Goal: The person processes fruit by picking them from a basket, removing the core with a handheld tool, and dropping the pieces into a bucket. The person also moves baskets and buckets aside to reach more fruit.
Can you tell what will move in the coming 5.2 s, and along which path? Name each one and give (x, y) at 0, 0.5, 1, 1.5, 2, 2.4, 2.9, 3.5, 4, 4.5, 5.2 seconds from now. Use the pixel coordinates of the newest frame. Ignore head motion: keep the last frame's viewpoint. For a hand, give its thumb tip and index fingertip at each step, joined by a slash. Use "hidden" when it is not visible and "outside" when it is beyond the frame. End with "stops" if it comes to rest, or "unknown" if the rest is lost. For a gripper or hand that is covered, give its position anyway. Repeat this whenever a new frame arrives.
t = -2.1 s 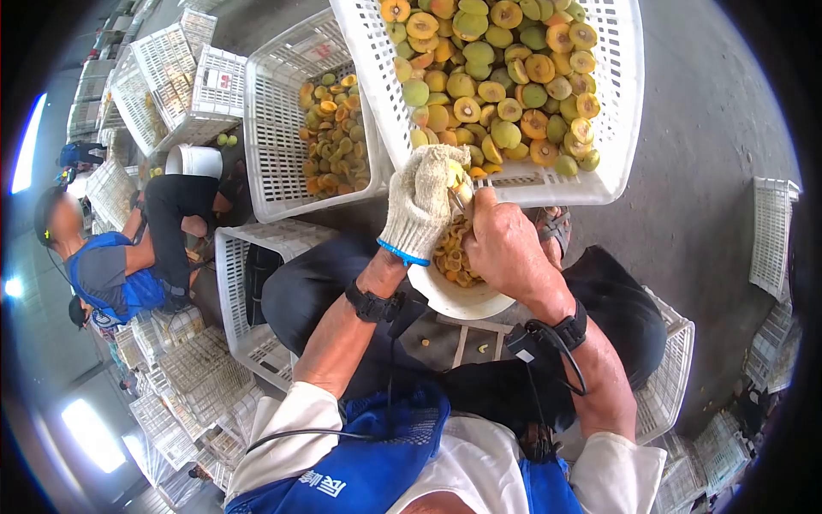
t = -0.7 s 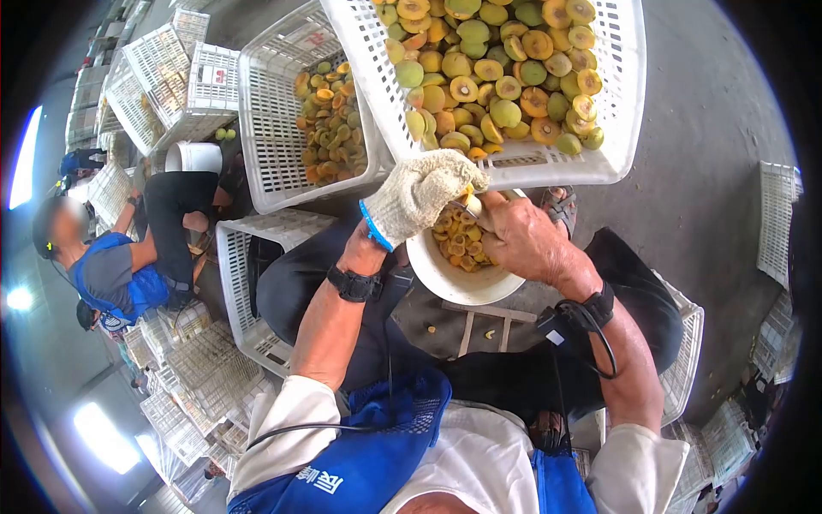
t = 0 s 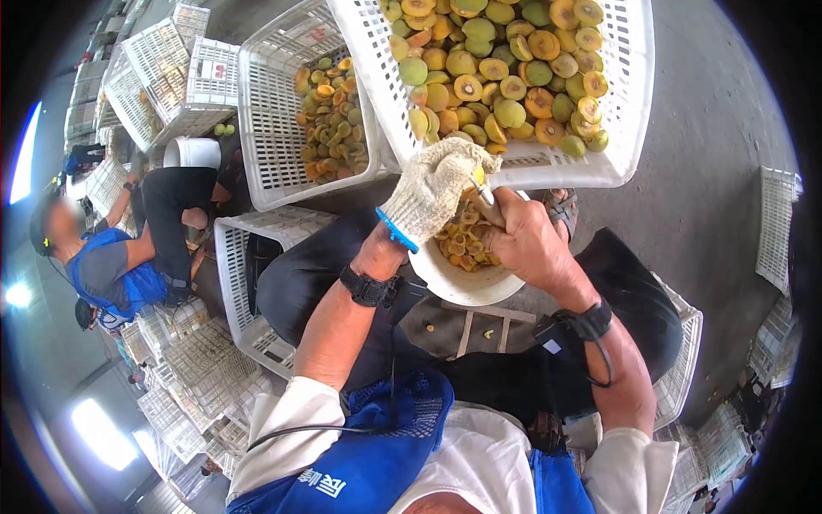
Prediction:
coring tool with wooden handle and metal loop: (489, 206) (475, 222) (508, 221) (601, 142) (624, 150) (639, 153) (714, 167) (722, 165) (700, 156) (613, 137) (527, 113)
yellow-green fruit half: (477, 179) (476, 187) (397, 181) hidden hidden hidden hidden hidden hidden hidden hidden
yellow fruit half: hidden hidden hidden hidden hidden hidden hidden hidden (528, 114) (516, 110) (456, 141)
left hand: (469, 158)/(487, 164) (472, 167)/(489, 169) (376, 141)/(384, 137) (383, 118)/(366, 106) (510, 134)/(494, 116) (496, 149)/(493, 133) (509, 147)/(497, 136) (519, 144)/(512, 134) (538, 132)/(523, 97) (504, 100)/(514, 82) (426, 114)/(467, 113)
right hand: (487, 237)/(489, 224) (475, 261)/(476, 242) (519, 248)/(523, 230) (571, 173)/(586, 167) (596, 168)/(609, 166) (612, 169)/(625, 174) (684, 159)/(685, 169) (693, 161)/(695, 173) (670, 157)/(675, 166) (593, 160)/(603, 159) (484, 142)/(496, 124)

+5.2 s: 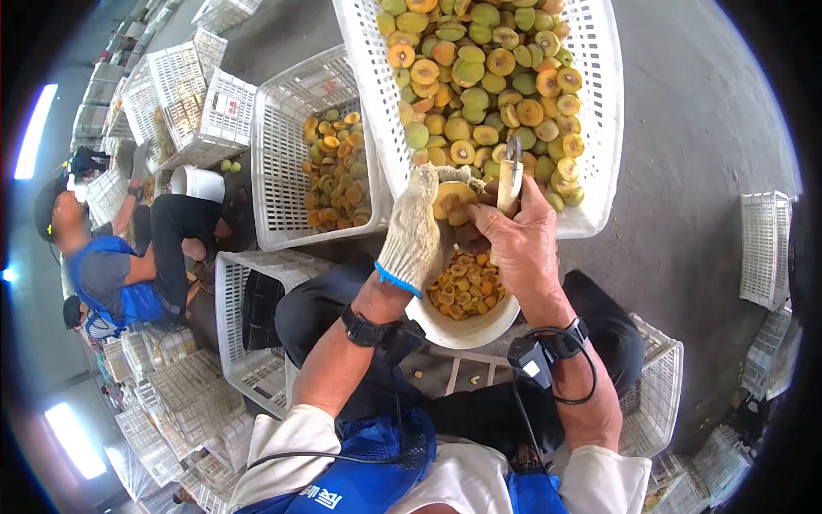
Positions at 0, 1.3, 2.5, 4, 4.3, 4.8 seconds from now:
coring tool with wooden handle and metal loop: (510, 180) (456, 233) (468, 273) (488, 261) (493, 253) (560, 186)
yellow fruit half: (453, 202) (448, 208) (464, 245) hidden hidden hidden
left hand: (432, 179)/(463, 179) (440, 198)/(442, 182) (416, 252)/(429, 242) (493, 69)/(474, 45) (489, 65)/(471, 59) (477, 180)/(491, 182)
right hand: (475, 203)/(485, 188) (462, 258)/(472, 244) (482, 292)/(487, 274) (498, 288)/(508, 267) (503, 279)/(516, 265) (528, 209)/(534, 188)

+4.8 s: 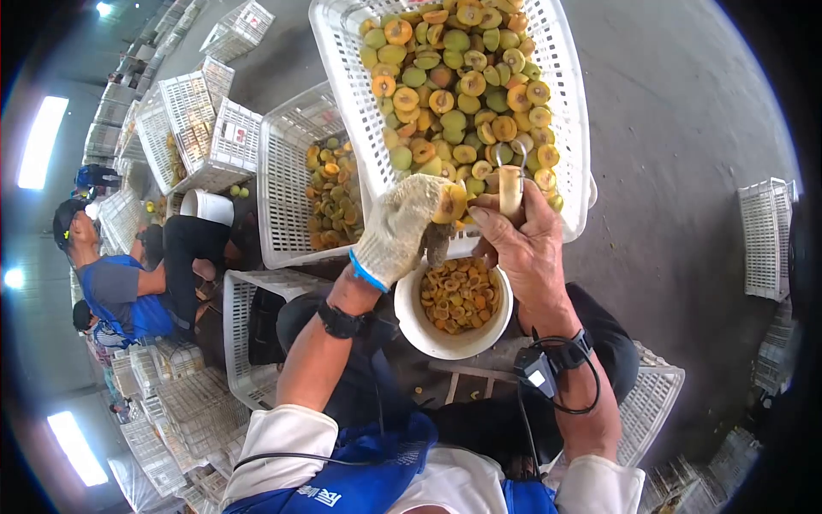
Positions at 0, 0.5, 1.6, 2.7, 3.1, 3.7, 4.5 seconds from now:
coring tool with wooden handle and metal loop: (510, 188) (444, 180) (411, 200) (416, 206) (420, 208) (434, 234) (457, 241)
yellow-green fruit half: (448, 202) (409, 201) (375, 183) (386, 188) (400, 192) (413, 211) (444, 220)
left hand: (433, 189)/(452, 192) (395, 192)/(401, 174) (371, 177)/(386, 161) (355, 165)/(401, 166) (381, 176)/(409, 174) (407, 197)/(421, 193) (443, 203)/(456, 199)
right hand: (479, 210)/(489, 192) (423, 196)/(420, 198) (390, 227)/(397, 225) (419, 235)/(426, 212) (430, 239)/(433, 221) (443, 259)/(450, 241) (466, 266)/(475, 252)

